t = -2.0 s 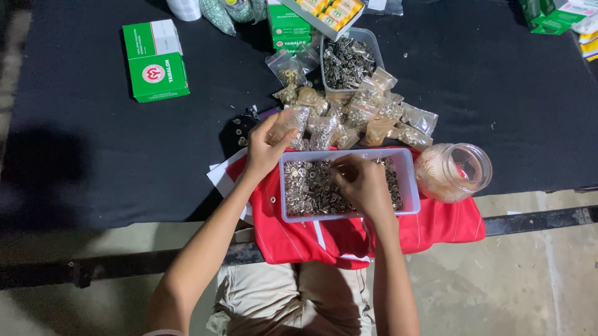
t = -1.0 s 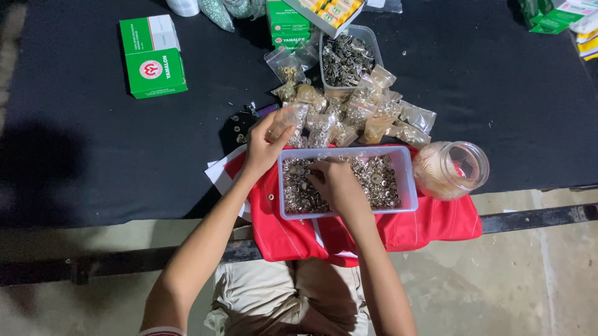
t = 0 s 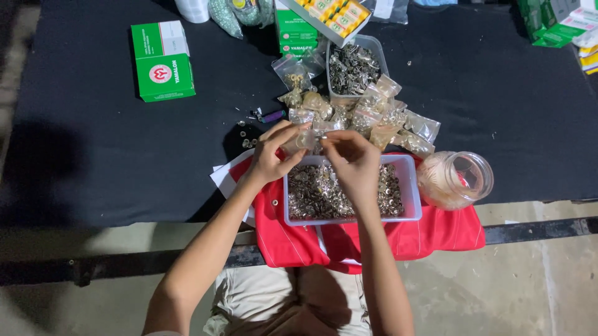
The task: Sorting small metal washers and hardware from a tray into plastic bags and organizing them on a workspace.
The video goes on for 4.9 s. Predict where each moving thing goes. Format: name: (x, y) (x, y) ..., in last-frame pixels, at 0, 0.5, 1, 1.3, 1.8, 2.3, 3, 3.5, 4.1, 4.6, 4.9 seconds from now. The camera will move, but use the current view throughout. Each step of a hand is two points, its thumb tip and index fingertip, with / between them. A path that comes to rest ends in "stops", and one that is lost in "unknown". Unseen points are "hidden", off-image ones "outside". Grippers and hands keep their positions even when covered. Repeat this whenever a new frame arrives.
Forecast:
small clear zip bag of washers: (299, 142) (280, 127) (264, 122) (273, 124) (278, 125) (280, 130) (285, 138) (292, 140) (273, 124) (277, 127) (277, 129)
left hand: (307, 150)/(310, 129) (284, 127)/(288, 117) (265, 113)/(272, 111) (249, 112)/(275, 99) (272, 115)/(283, 105) (277, 118)/(288, 109) (298, 140)/(299, 122) (289, 141)/(293, 127) (265, 116)/(291, 110) (276, 124)/(292, 114) (275, 125)/(293, 114)
right hand: (319, 145)/(324, 134) (349, 167)/(348, 157) (357, 190)/(361, 172) (351, 183)/(344, 170) (339, 182)/(335, 173) (335, 183)/(340, 176) (345, 171)/(347, 162) (318, 146)/(317, 137) (315, 184)/(315, 176) (297, 216)/(326, 174) (318, 183)/(327, 172)

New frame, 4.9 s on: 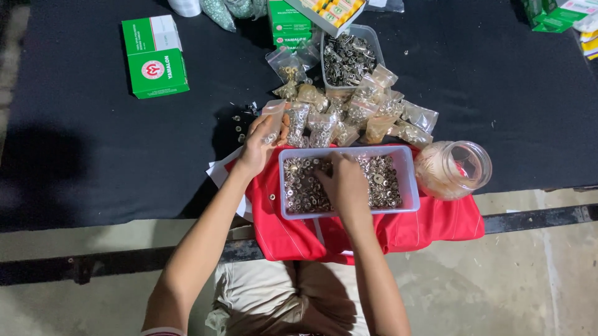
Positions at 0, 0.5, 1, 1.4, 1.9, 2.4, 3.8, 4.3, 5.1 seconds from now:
left hand: (270, 118)/(288, 106) (260, 114)/(288, 106) (261, 113)/(289, 108) (264, 114)/(291, 110) (267, 116)/(293, 112) (271, 118)/(293, 110) (262, 112)/(287, 104) (281, 114)/(271, 106) (286, 120)/(279, 108)
right hand: (315, 176)/(324, 164) (316, 207)/(346, 185) (330, 176)/(332, 160) (303, 195)/(302, 187) (296, 197)/(293, 188) (297, 191)/(293, 185) (333, 160)/(333, 152) (329, 183)/(334, 169) (348, 173)/(344, 167)

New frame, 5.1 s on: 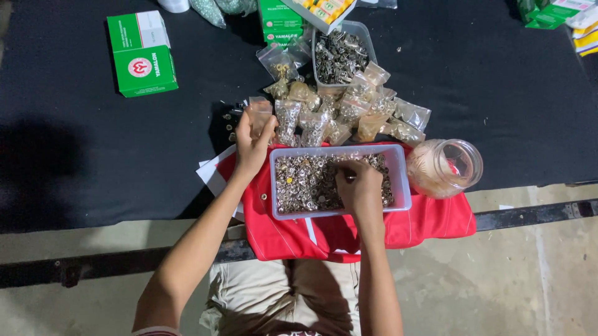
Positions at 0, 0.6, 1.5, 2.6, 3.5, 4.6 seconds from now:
small clear zip bag of washers: (260, 118) (270, 121) (276, 121) (270, 122) (282, 137) (259, 117)
left hand: (275, 118)/(268, 106) (282, 126)/(275, 109) (281, 126)/(278, 105) (277, 126)/(285, 105) (300, 146)/(299, 121) (237, 108)/(254, 103)
right hand: (338, 171)/(334, 166) (329, 171)/(333, 164) (309, 165)/(307, 148) (310, 165)/(310, 159) (313, 154)/(313, 150) (286, 193)/(315, 168)

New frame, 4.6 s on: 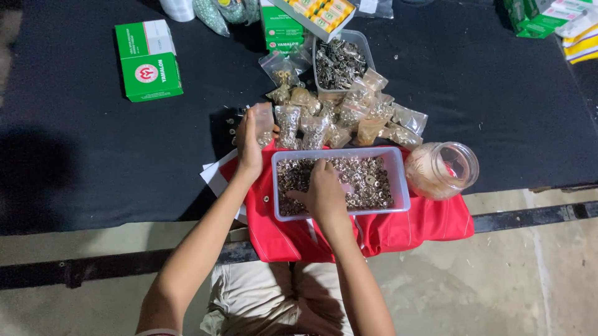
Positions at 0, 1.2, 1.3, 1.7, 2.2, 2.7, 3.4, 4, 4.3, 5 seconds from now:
small clear zip bag of washers: (263, 124) (260, 125) (260, 127) (261, 124) (264, 124) (270, 127) (273, 129) (280, 134) (280, 139) (266, 126)
left hand: (242, 115)/(257, 110) (281, 121)/(256, 114) (277, 120)/(260, 117) (266, 117)/(268, 112) (271, 119)/(274, 112) (275, 126)/(277, 113) (278, 129)/(277, 111) (295, 141)/(287, 115) (295, 144)/(291, 122) (257, 120)/(266, 110)
right hand: (288, 197)/(317, 173) (323, 181)/(320, 166) (319, 180)/(318, 165) (372, 180)/(367, 160) (337, 174)/(323, 161) (329, 178)/(327, 168) (322, 179)/(324, 168) (325, 168)/(326, 164) (308, 146)/(310, 142) (303, 191)/(305, 169)

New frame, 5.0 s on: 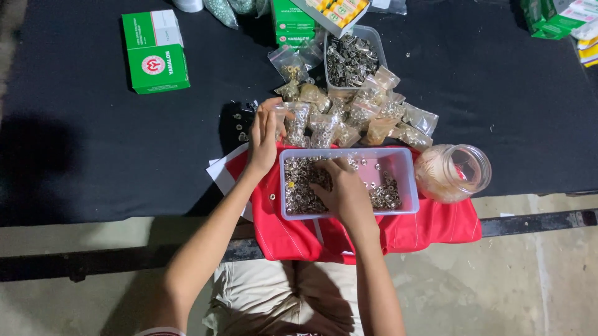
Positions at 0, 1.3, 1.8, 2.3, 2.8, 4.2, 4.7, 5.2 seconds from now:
small clear zip bag of washers: (277, 121) (290, 127) (292, 130) (296, 141) (294, 139) (281, 125) (280, 125) (285, 124)
small silver washer: hidden (332, 164) (338, 162) (339, 140) hidden hidden hidden hidden
left hand: (268, 114)/(277, 104) (294, 127)/(302, 111) (303, 133)/(305, 113) (316, 150)/(312, 125) (312, 144)/(312, 124) (274, 116)/(287, 109) (268, 113)/(287, 108) (274, 118)/(275, 108)
right hand: (313, 188)/(315, 166) (331, 173)/(334, 165) (334, 170)/(339, 159) (330, 146)/(338, 134) (317, 134)/(311, 127) (320, 172)/(316, 158) (321, 176)/(315, 166) (307, 186)/(311, 175)

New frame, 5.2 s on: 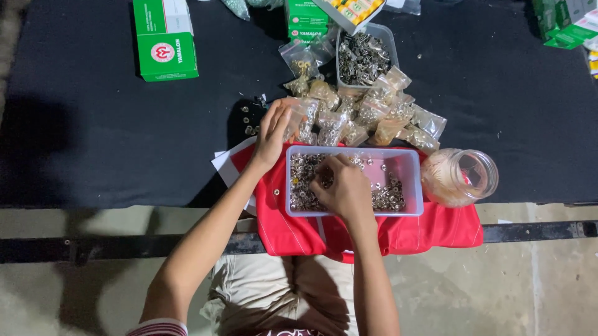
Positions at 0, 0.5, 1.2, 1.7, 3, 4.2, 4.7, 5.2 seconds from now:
small clear zip bag of washers: (292, 119) (296, 121) (293, 122) (297, 123) (332, 158) (335, 155) (356, 138) (348, 143)
left hand: (282, 113)/(283, 104) (291, 114)/(294, 104) (296, 118)/(301, 107) (298, 122)/(306, 109) (335, 163)/(332, 153) (336, 160)/(337, 150) (363, 140)/(367, 132) (354, 147)/(358, 138)
right hand: (313, 183)/(318, 173) (312, 185)/(313, 174) (305, 188)/(304, 179) (317, 181)/(309, 167) (348, 187)/(350, 176) (354, 181)/(345, 177) (348, 181)/(340, 173) (351, 173)/(345, 170)

